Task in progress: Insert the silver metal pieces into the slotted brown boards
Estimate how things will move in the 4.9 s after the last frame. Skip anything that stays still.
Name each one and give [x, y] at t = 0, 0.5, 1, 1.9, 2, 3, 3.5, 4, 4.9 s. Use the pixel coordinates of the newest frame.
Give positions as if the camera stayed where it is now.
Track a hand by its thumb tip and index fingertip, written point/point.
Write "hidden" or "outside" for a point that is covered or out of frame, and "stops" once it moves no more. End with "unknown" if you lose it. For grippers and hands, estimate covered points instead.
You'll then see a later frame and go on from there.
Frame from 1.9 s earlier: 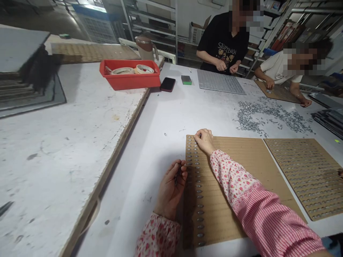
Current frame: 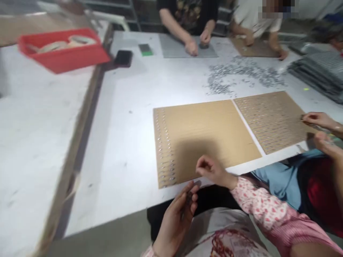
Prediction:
small bunch of silver metal pieces: [189, 198] hidden hidden [181, 212] [182, 212] [184, 212] [178, 206] stops
left hand: [188, 195]/[189, 187] [188, 196]/[194, 191] [188, 196]/[191, 197] [186, 194]/[191, 187] [186, 194]/[190, 190] [186, 194]/[192, 188] [170, 188]/[184, 180] [182, 193]/[185, 193] [168, 188]/[183, 178]
right hand: [195, 170]/[196, 171] [185, 181]/[186, 184] [185, 180]/[187, 182] [183, 175]/[187, 178] [183, 176]/[188, 177] [181, 176]/[185, 177] [186, 195]/[185, 194] [182, 171]/[185, 173] [182, 196]/[181, 192]

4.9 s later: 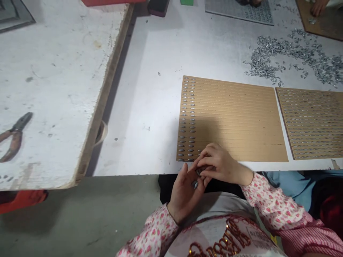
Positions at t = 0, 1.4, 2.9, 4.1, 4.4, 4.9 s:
left hand: [187, 161]/[203, 157] [186, 159]/[201, 153] [194, 164]/[197, 162] [181, 157]/[195, 152] [180, 158]/[189, 154] [182, 160]/[187, 157]
right hand: [200, 172]/[199, 168] [201, 155]/[200, 156] [206, 141]/[202, 141] [189, 185]/[192, 180] [201, 142]/[201, 143] [202, 132]/[201, 134]

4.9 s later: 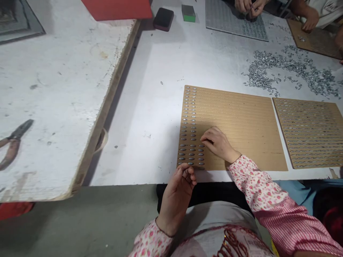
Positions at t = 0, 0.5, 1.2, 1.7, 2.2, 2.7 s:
left hand: [183, 169]/[188, 166] [184, 170]/[187, 167] [186, 171]/[187, 167] [182, 160]/[181, 156] [183, 164]/[183, 157] [216, 172]/[203, 141]
right hand: [202, 140]/[201, 142] [201, 139]/[202, 140] [200, 137]/[202, 139] [200, 171]/[202, 169] [200, 168]/[202, 167] [221, 149]/[222, 137]

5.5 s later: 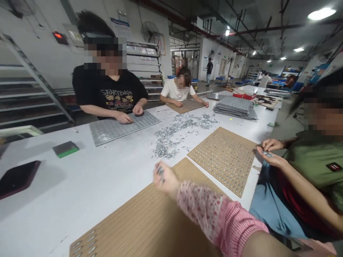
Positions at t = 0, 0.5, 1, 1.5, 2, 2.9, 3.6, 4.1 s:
large handful of silver metal pieces: [160, 173] [159, 230] outside outside outside outside outside outside

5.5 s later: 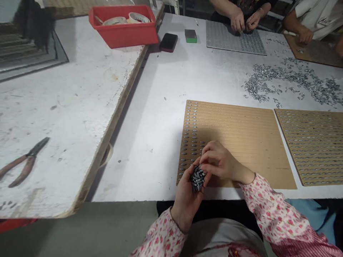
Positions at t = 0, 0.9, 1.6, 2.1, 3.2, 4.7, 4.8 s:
left hand: [195, 166]/[198, 161] [196, 164]/[198, 157] [200, 166]/[200, 165] [203, 168]/[202, 164] [200, 163]/[199, 160] [198, 163]/[198, 162] [196, 162]/[198, 160]
right hand: [200, 164]/[201, 162] [199, 170]/[198, 170] [207, 138]/[207, 139] [202, 138]/[201, 139] [204, 134]/[202, 134] [202, 129]/[206, 134] [203, 129]/[206, 134]

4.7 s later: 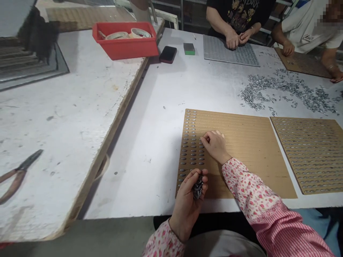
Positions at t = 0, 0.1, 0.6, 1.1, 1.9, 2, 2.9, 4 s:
large handful of silver metal pieces: [198, 186] [197, 185] [198, 183] [196, 184] [198, 187] [198, 187] [189, 161] [190, 147]
left hand: [198, 173]/[198, 171] [195, 172]/[198, 169] [195, 168]/[197, 162] [198, 169]/[198, 169] [202, 171]/[200, 168] [202, 172]/[200, 168] [190, 149]/[192, 145] [192, 134]/[193, 137]
right hand: [201, 137]/[205, 142] [202, 137]/[206, 142] [198, 173]/[198, 173] [206, 135]/[205, 135] [201, 134]/[201, 136] [201, 134]/[201, 136] [205, 133]/[202, 134] [195, 134]/[197, 136]

